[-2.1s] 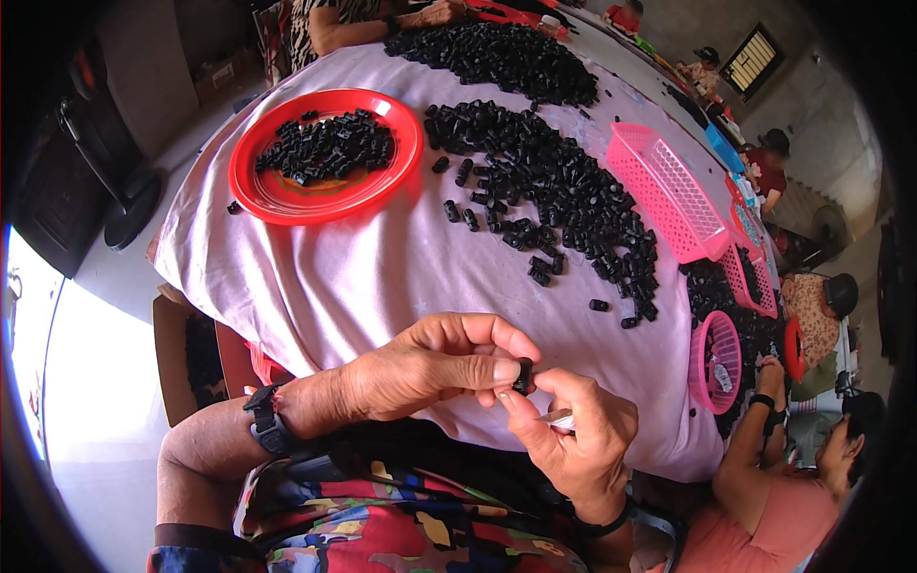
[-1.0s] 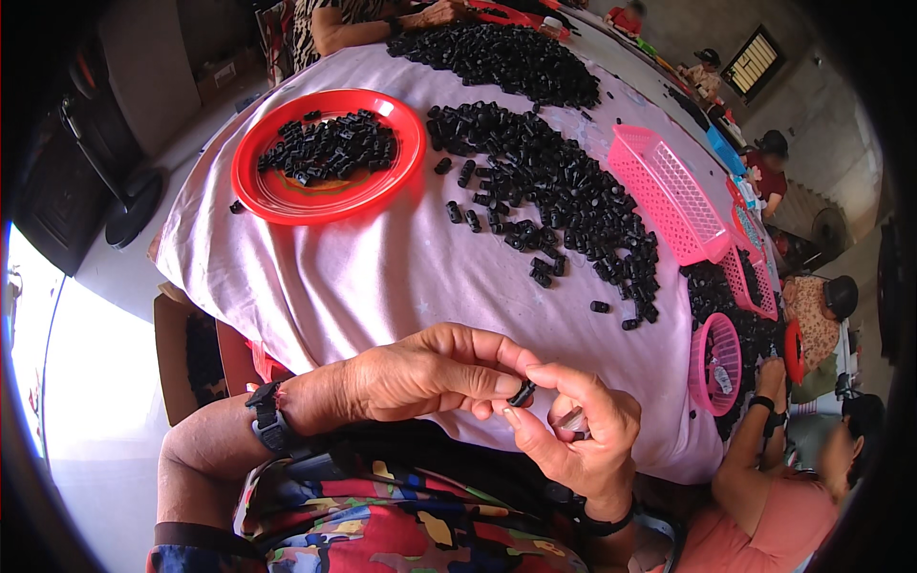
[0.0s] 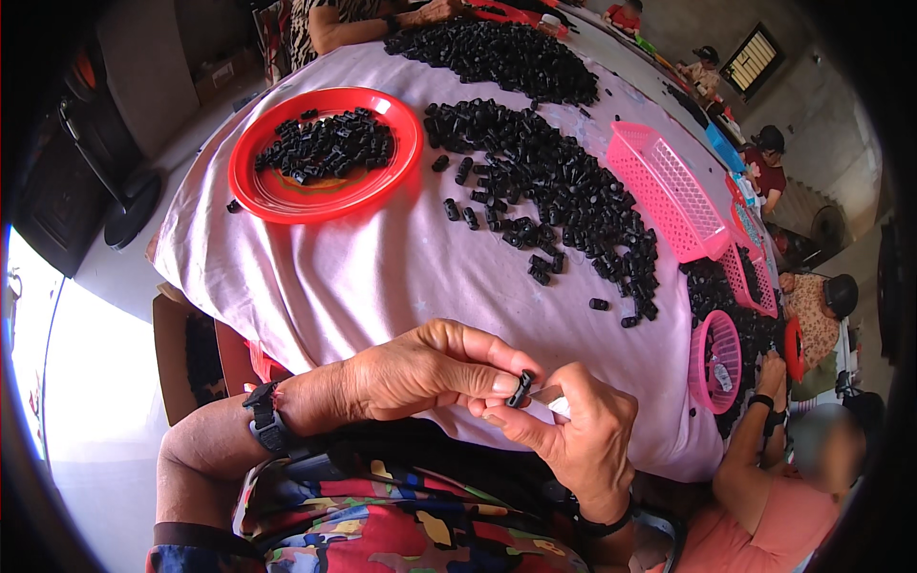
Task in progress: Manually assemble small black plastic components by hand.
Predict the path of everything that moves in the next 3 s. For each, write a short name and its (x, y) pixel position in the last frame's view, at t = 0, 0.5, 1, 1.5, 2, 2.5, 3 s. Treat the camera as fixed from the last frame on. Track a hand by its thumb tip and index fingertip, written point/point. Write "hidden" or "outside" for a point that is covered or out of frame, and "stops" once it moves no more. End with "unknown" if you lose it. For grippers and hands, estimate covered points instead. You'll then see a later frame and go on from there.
right hand: (491, 412)/(554, 402) (489, 415)/(553, 400) (490, 412)/(554, 403) (489, 417)/(557, 404) (489, 416)/(557, 406) (484, 417)/(552, 408) (515, 394)/(552, 374)

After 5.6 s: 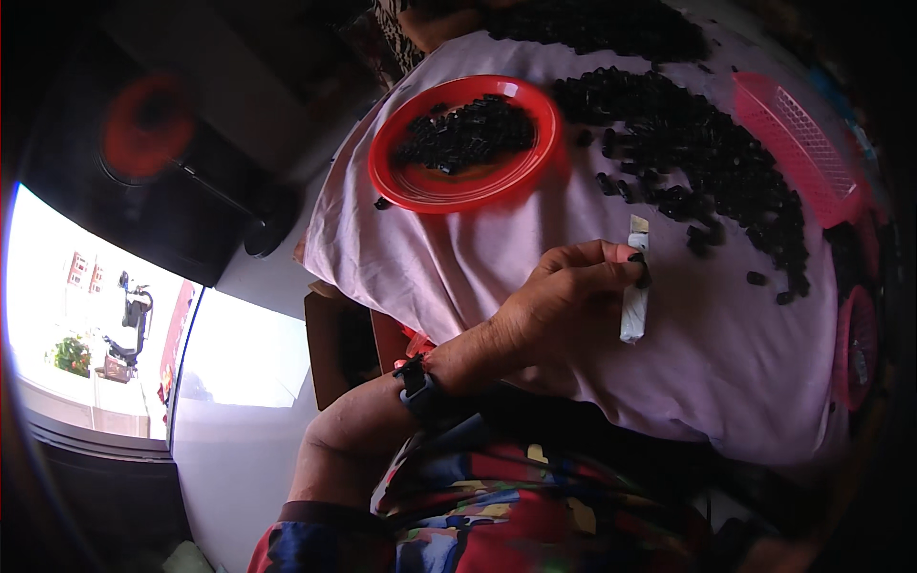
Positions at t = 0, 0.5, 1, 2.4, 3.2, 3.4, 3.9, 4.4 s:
small black plastic component: (640, 269) (643, 272) (642, 273) (695, 398) (688, 369) (691, 380) stops
small blade with white wrapped handle: (635, 291) (637, 292) (635, 294) (717, 367) (729, 405) (725, 403) (721, 396) (720, 393)
left hand: (634, 266)/(638, 267) (638, 267)/(643, 269) (635, 268)/(642, 272) (689, 396)/(705, 383) (678, 366)/(703, 353) (681, 377)/(705, 364) stops

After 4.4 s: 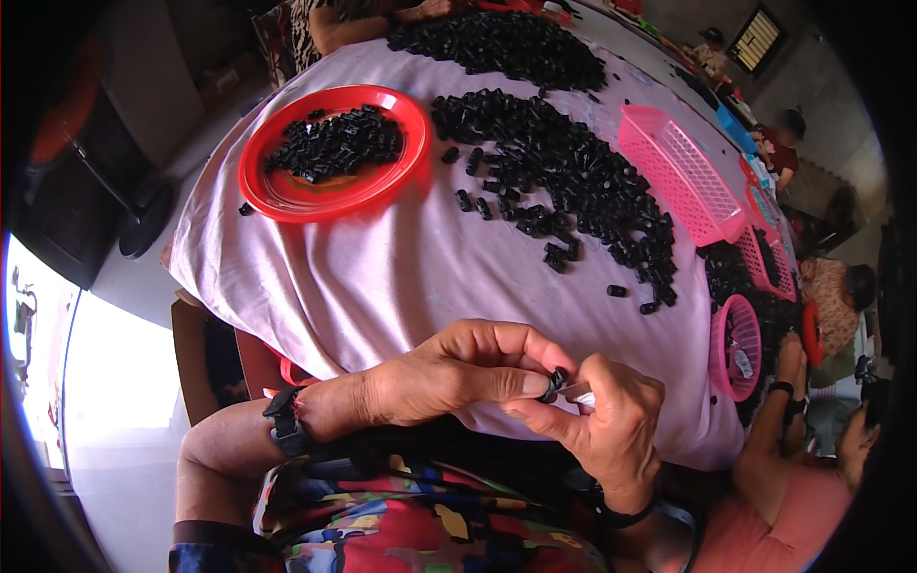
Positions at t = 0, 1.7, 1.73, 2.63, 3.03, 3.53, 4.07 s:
small black plastic component: (553, 385) (547, 380) (548, 381) (546, 366) (544, 364) (574, 309) (650, 333)
small blade with white wrapped handle: (582, 395) (574, 391) (575, 391) (584, 401) (592, 396) (637, 384) (676, 374)
left hand: (538, 385)/(566, 372) (535, 378)/(561, 368) (534, 378)/(560, 368) (528, 364)/(551, 354) (540, 352)/(552, 354) (564, 323)/(584, 293) (638, 339)/(661, 320)
right hand: (512, 408)/(581, 396) (506, 402)/(575, 394) (505, 403)/(575, 394) (529, 389)/(566, 369) (549, 376)/(564, 356) (581, 359)/(608, 334) (617, 359)/(660, 364)

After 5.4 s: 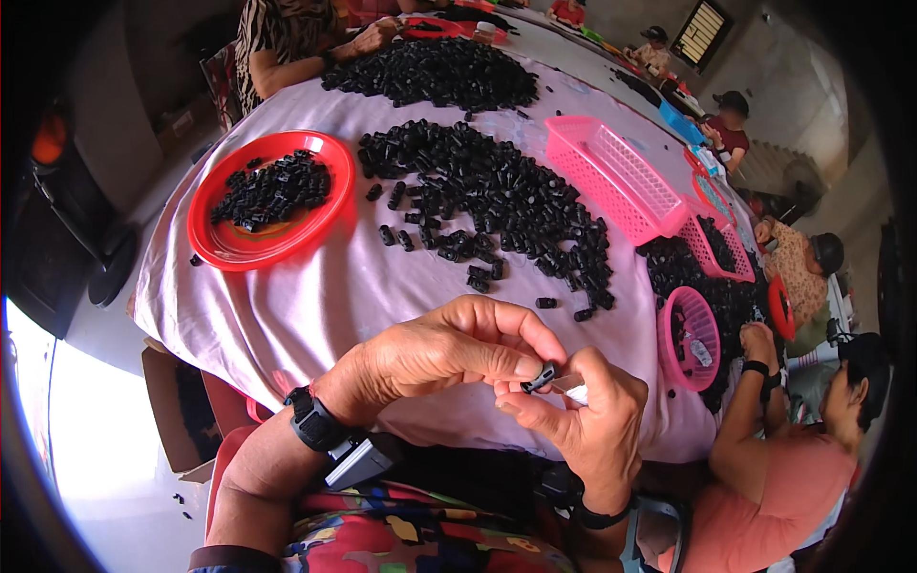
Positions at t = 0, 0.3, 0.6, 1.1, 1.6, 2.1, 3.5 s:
small blade with white wrapped handle: (575, 390) (574, 390) (574, 387) (571, 386) (570, 388) (598, 398) (579, 387)
right hand: (499, 403)/(560, 383) (500, 400)/(562, 384) (501, 393)/(564, 381) (501, 392)/(565, 384) (502, 394)/(561, 380) (546, 375)/(557, 348) (506, 390)/(567, 379)

